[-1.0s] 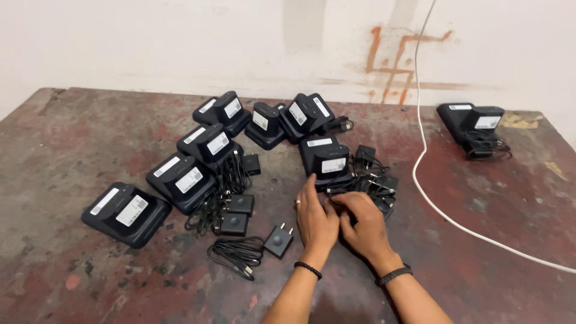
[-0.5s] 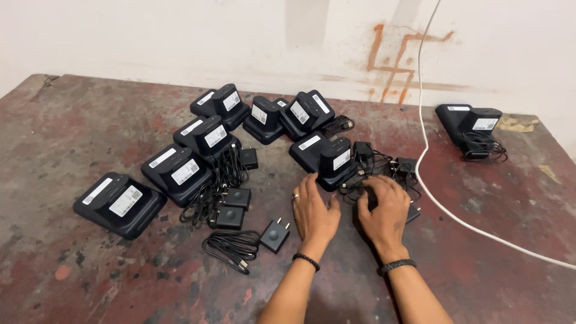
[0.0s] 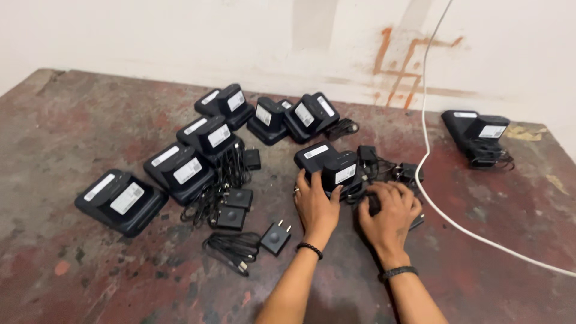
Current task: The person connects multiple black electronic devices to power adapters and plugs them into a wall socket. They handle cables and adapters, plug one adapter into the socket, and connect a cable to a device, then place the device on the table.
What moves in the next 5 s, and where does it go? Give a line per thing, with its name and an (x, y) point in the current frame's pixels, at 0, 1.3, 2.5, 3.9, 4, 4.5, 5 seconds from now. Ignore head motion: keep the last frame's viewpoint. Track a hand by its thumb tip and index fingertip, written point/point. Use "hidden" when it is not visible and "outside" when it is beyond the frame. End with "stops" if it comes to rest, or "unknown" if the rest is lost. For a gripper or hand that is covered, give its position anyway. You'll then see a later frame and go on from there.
black charging dock with white labels: (328, 170) (328, 184) stops
black USB cable: (369, 198) (360, 206) (349, 200) (329, 209) (329, 210) (343, 230) (350, 239)
left hand: (340, 187)/(318, 169) (362, 219)/(358, 180) (348, 204)/(341, 189) (312, 189)/(313, 182) (317, 191)/(316, 182) (305, 192)/(312, 187) (324, 186)/(317, 175)
right hand: (365, 199)/(370, 189) (381, 214)/(375, 206) (364, 206)/(367, 196) (429, 189)/(428, 184) (435, 190)/(430, 184) (496, 211)/(489, 205) (401, 194)/(409, 182)

